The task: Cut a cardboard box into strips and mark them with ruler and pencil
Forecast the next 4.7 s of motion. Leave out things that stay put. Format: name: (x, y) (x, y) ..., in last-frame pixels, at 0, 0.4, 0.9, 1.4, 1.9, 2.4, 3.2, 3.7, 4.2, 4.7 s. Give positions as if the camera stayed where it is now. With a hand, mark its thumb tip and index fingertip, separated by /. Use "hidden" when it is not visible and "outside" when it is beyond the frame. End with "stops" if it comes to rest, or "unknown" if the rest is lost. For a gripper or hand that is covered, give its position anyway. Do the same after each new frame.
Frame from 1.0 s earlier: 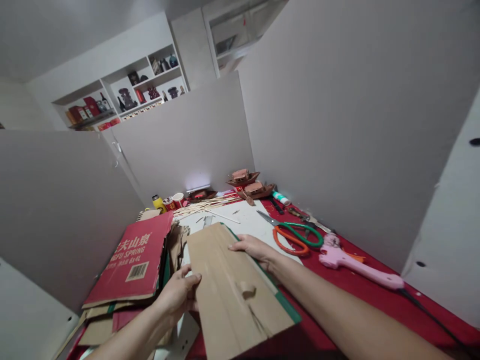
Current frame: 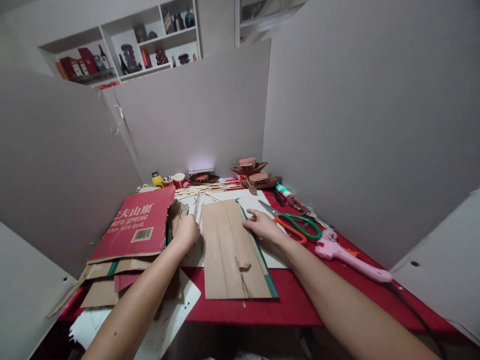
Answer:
clear plastic ruler: (197, 209) (245, 231) (247, 230) (248, 214) (246, 214) (252, 210) (243, 220) (247, 228) stops
stack of flattened cardboard with red printed top: (137, 230) (137, 230) (137, 230) (137, 230) (132, 228) stops
curled scrap of brown tape: (243, 264) (243, 264) (243, 264) (243, 264) (243, 264) (243, 264) (243, 264) (236, 261) (230, 261) hidden
left hand: (197, 223)/(199, 223) (240, 259)/(246, 256) (191, 288)/(194, 267) (207, 281)/(212, 254) (184, 219)/(189, 214) (188, 216)/(187, 210) (212, 272)/(216, 262) (245, 252)/(235, 256) (234, 262)/(228, 263) (244, 301)/(227, 297)
right hand: (243, 221)/(241, 210) (235, 218)/(229, 221) (234, 224)/(231, 224) (237, 215)/(237, 216) (236, 218)/(237, 219) (242, 212)/(239, 214) (237, 220)/(232, 223) stops

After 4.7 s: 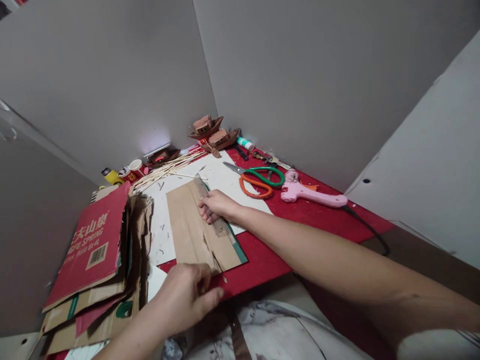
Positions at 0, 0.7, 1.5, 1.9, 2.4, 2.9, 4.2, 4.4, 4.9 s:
brown cardboard piece with green edge: (200, 225) (200, 225) (200, 225) (203, 235) (160, 207) (175, 212) (197, 228) (207, 233) (208, 237)
clear plastic ruler: (211, 206) (211, 205) (212, 206) (212, 205) (222, 179) (206, 169) (205, 176) (206, 182) (212, 173)
left hand: (221, 287)/(204, 292) (202, 268)/(192, 292) (183, 226)/(170, 221) (178, 221)/(176, 229) (136, 213)/(147, 210) (139, 220)/(153, 201) (171, 227)/(170, 217) (173, 230)/(161, 215) (213, 237)/(200, 209)
right hand: (202, 202)/(199, 204) (202, 202)/(200, 204) (202, 201)/(200, 204) (200, 201)/(199, 202) (211, 174)/(210, 175) (202, 192)/(197, 190) (203, 200)/(212, 199) (211, 205)/(217, 204) (212, 187)/(219, 192)

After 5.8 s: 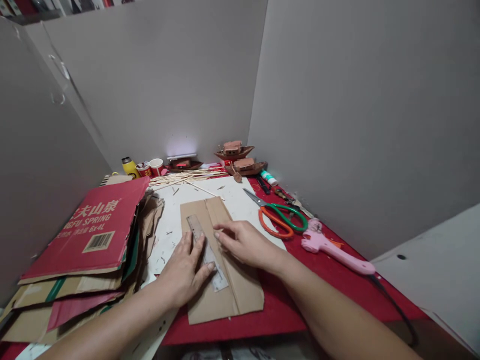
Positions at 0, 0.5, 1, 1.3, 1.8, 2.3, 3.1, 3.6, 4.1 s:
stack of flattened cardboard with red printed top: (91, 232) (91, 232) (91, 232) (91, 232) (91, 232) (91, 232) (91, 232) (80, 248) (73, 247)
left hand: (214, 264)/(202, 236) (212, 268)/(212, 242) (206, 272)/(208, 245) (204, 273)/(208, 245) (204, 283)/(209, 249) (205, 296)/(208, 250) (139, 333)/(144, 285) (105, 317)/(114, 274) (116, 311)/(126, 258)
right hand: (217, 232)/(210, 227) (228, 218)/(224, 215) (309, 193)/(304, 198) (300, 191)/(299, 194) (264, 193)/(267, 195) (236, 228)/(237, 220) (206, 264)/(203, 263) (148, 242)/(150, 245) (137, 239)/(139, 245)

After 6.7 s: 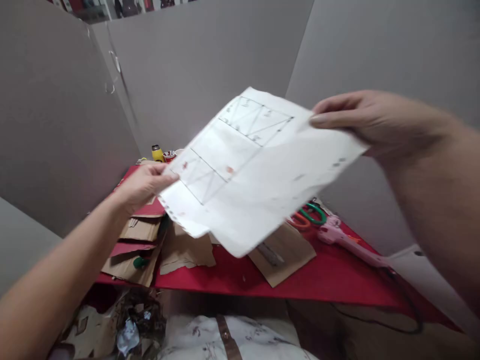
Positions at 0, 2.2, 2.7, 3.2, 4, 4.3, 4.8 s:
clear plastic ruler: (270, 253) (270, 253) (270, 253) (270, 253) (270, 253) (243, 222) (219, 227)
red pencil: hidden hidden hidden hidden (317, 204) (368, 223) (374, 243)
white paper sheets with drawn diagram: (251, 170) hidden hidden (134, 200) stops
stack of flattened cardboard with red printed top: (139, 225) hidden (132, 205) (142, 185) (136, 211) stops

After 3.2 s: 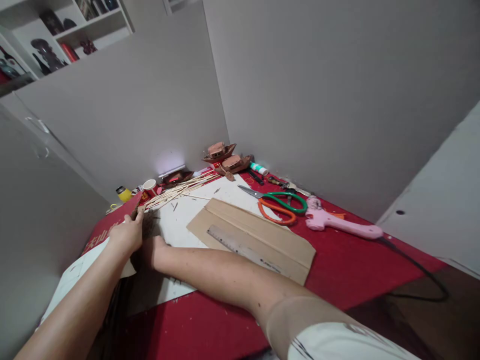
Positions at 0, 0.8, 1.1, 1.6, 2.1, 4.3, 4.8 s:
clear plastic ruler: (244, 251) (244, 251) (230, 249) (209, 266) (220, 276) hidden hidden
red pencil: hidden (286, 212) (341, 218) (357, 242) (285, 237) (257, 240) (259, 242)
stack of flattened cardboard with red printed top: (105, 255) (105, 294) stops
left hand: (134, 232)/(141, 211) (195, 237)/(187, 219) (311, 326)/(293, 263) (249, 301)/(252, 294) (222, 293)/(206, 265) unknown
right hand: (140, 268)/(138, 264) (294, 218)/(283, 210) (345, 228)/(333, 220) (363, 250)/(350, 239) (289, 247)/(278, 235) (293, 269)/(268, 256) (285, 266)/(261, 253)

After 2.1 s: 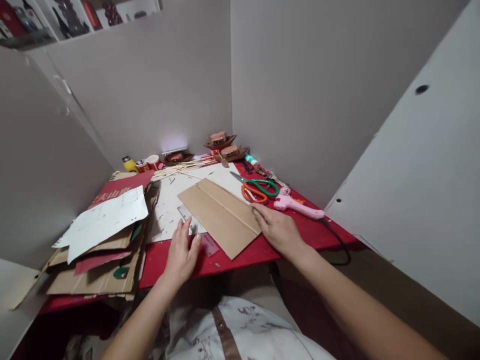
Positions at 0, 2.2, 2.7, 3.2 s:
red pencil: (253, 206) (233, 209) (234, 210) (250, 216)
right hand: (254, 212)/(249, 206) (254, 230)/(238, 218) (248, 227)/(233, 216) (260, 228)/(248, 224)

